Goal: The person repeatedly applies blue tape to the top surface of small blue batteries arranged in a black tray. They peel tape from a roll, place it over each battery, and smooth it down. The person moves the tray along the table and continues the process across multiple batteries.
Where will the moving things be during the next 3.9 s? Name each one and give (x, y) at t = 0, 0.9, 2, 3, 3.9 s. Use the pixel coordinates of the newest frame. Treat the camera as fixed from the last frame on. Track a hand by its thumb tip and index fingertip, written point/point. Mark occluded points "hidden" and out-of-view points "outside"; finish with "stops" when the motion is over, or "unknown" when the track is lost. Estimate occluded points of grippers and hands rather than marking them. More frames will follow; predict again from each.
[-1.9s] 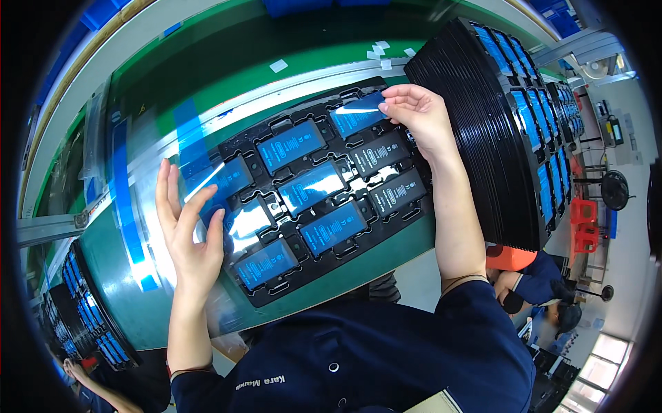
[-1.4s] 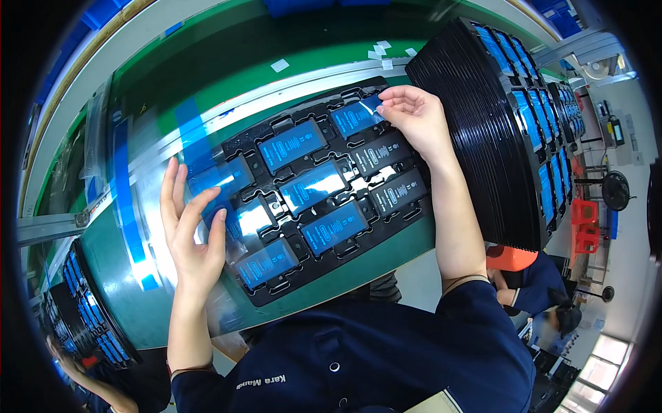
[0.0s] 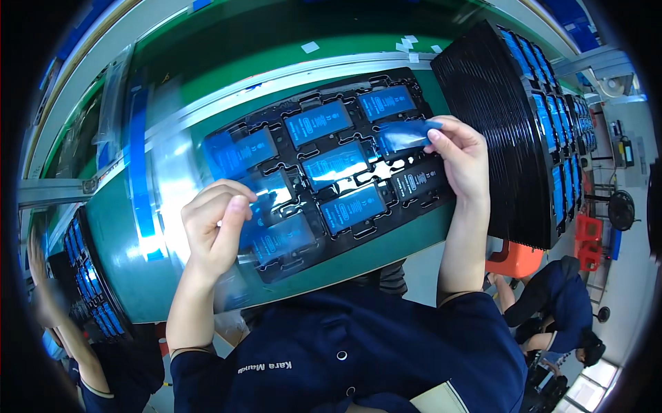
clear backing strip for blue films: (240, 191) (246, 180) (269, 211) (272, 248) (250, 189)
blue film piece: hidden hidden hidden (305, 242) (415, 176)
left hand: (252, 202)/(248, 214) (266, 210)/(274, 200) (262, 234)/(261, 227) (301, 248)/(301, 215) (238, 209)/(238, 206)
right hand: (427, 136)/(425, 123) (421, 135)/(423, 118) (412, 143)/(420, 116) (320, 251)/(319, 237) (437, 171)/(440, 157)

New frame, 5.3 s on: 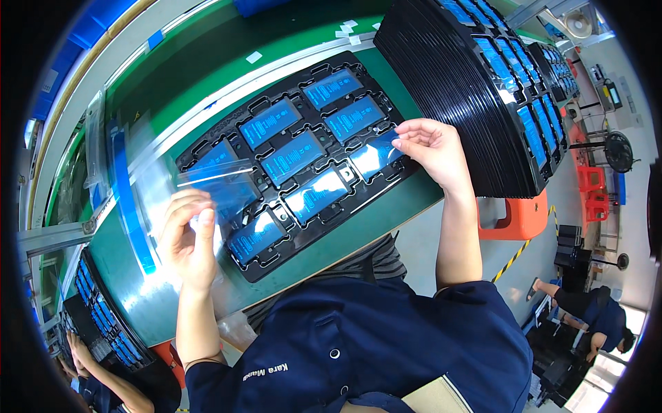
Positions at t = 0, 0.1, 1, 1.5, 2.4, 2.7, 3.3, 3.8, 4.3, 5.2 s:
black tray of batteries: (293, 159) (293, 159) (293, 159) (300, 151) (539, 94) (545, 92) (515, 67) (512, 72) (502, 60) (502, 60)
clear backing strip for blue films: (215, 189) (217, 189) (186, 245) (132, 238) (194, 231) (197, 230) (146, 247) (136, 224) (201, 241) (212, 242)
blue film piece: (376, 153) (376, 153) (379, 151) (403, 142) hidden hidden hidden hidden hidden hidden
blue film piece: (219, 186) (221, 186) (207, 235) (120, 223) (187, 244) (192, 242) (152, 248) (142, 193) (221, 218) (228, 234)
left hand: (208, 210)/(208, 207) (208, 210)/(208, 208) (138, 241)/(151, 240) (77, 247)/(79, 239) (181, 210)/(186, 194) (193, 218)/(194, 192) (104, 218)/(113, 210) (113, 252)/(116, 240) (192, 243)/(197, 242) (212, 218)/(216, 220)
right hand: (396, 143)/(396, 131) (396, 143)/(396, 132) (401, 134)/(411, 112) (436, 132)/(415, 105) (579, 199)/(583, 197) (560, 182)/(564, 184) (545, 153)/(540, 147) (553, 172)/(580, 169) (214, 216)/(197, 176) (230, 219)/(221, 216)

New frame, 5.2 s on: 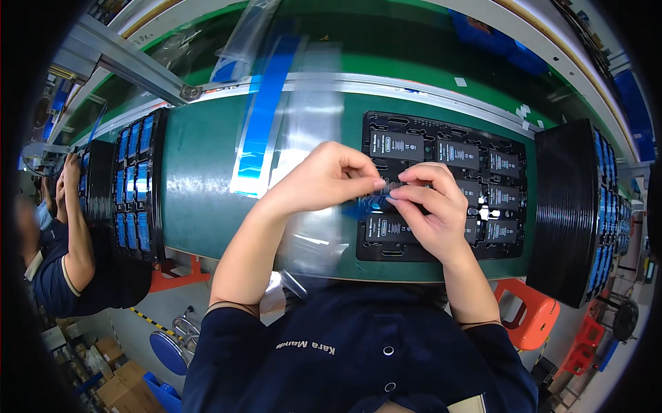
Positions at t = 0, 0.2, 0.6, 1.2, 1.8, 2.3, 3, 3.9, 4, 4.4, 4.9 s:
clear backing strip for blue films: (362, 204) (355, 209) (322, 128) hidden hidden hidden hidden hidden hidden hidden hidden
clear backing strip for blue films: (263, 119) (263, 119) (263, 119) (263, 119) (263, 119) (263, 119) (263, 119) (246, 113) (228, 98) (384, 114) (355, 126)
blue film piece: (365, 204) (363, 207) (353, 231) (416, 213) (412, 222) (411, 222) (409, 222) (407, 232) stops
left hand: (380, 185)/(374, 187) (367, 187)/(368, 183) (312, 114)/(310, 113) (373, 202)/(396, 153) (370, 200)/(387, 172) (368, 201)/(382, 180) (383, 213)/(383, 185) (235, 132)/(231, 120) (223, 117)/(217, 112) (354, 146)/(365, 138) (361, 181)/(353, 168)
right hand: (396, 197)/(399, 191) (392, 200)/(395, 193) (383, 246)/(386, 241) (447, 218)/(449, 205) (434, 221)/(438, 206) (435, 221)/(438, 206) (434, 223)/(440, 204) (443, 220)/(455, 191) (442, 219)/(455, 190) (392, 168)/(385, 143) (398, 178)/(396, 169)

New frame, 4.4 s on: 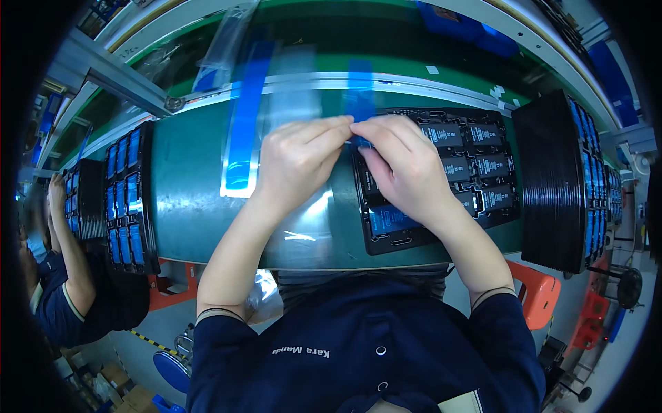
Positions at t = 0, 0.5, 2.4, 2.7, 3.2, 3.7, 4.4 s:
clear backing strip for blue films: (359, 103) (334, 119) (308, 111) (309, 111) (311, 108) (314, 131) (294, 127)
blue film piece: hidden (350, 168) (390, 182) stops
blue film piece: hidden hidden hidden hidden hidden (344, 152) (405, 122)
left hand: (334, 139)/(344, 130) (344, 172)/(336, 161) (314, 137)/(299, 100) (315, 138)/(303, 102) (318, 143)/(314, 109) (342, 158)/(352, 134) (257, 104)/(292, 130)
right hand: (372, 156)/(363, 132) (380, 165)/(377, 156) (413, 175)/(416, 161) (414, 176)/(415, 161) (411, 179)/(413, 160) (365, 160)/(358, 142) (436, 118)/(436, 109)

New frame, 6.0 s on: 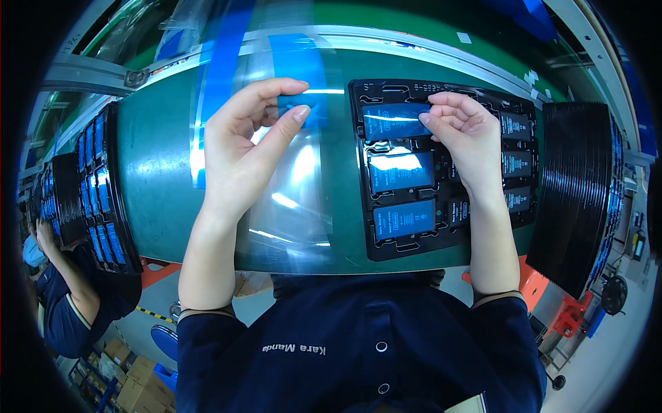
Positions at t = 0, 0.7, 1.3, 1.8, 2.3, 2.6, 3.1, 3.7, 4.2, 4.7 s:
clear backing strip for blue films: hidden (303, 94) (332, 100) (325, 157) (335, 122) (323, 120) (328, 119) (335, 122) (341, 147) (344, 188)
blue film piece: hidden hidden hidden (361, 153) (466, 110) (473, 113) (465, 120) (463, 120) (460, 120) (467, 121)
blue film piece: hidden hidden hidden hidden (325, 115) (316, 99) (319, 100) (325, 103) (345, 143) (354, 167)

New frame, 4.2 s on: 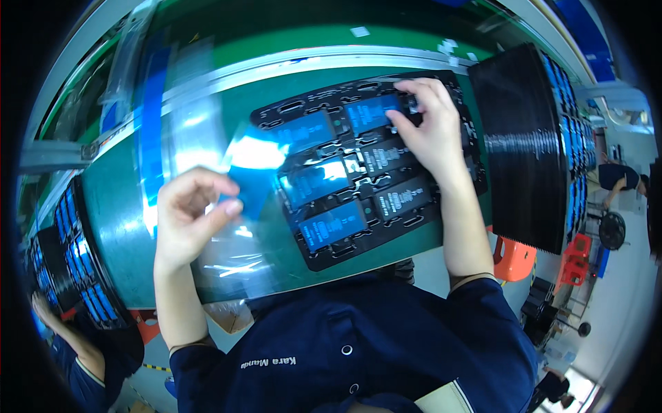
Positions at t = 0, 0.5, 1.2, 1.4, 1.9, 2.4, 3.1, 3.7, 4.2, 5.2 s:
clear backing strip for blue films: (251, 176) (267, 211) (241, 231) (240, 231) (275, 248) (212, 183) hidden hidden hidden hidden
blue film piece: (253, 170) (262, 187) (237, 196) (239, 199) (272, 240) (277, 234) (394, 151) (388, 155) (386, 156) (395, 148)
left hand: (236, 210)/(231, 192) (247, 195)/(248, 159) (221, 177)/(222, 168) (219, 180)/(220, 179) (249, 211)/(259, 203) (190, 147)/(185, 149) (217, 151)/(203, 108) (225, 162)/(220, 126) (224, 162)/(220, 130) (161, 177)/(152, 148)
right hand: (395, 111)/(401, 90) (291, 198)/(284, 167) (268, 200)/(267, 187) (269, 203)/(266, 193) (296, 223)/(287, 215) (315, 242)/(303, 238) (415, 149)/(417, 131) (411, 152)/(414, 136) (409, 151)/(411, 136) (412, 141)/(420, 113)

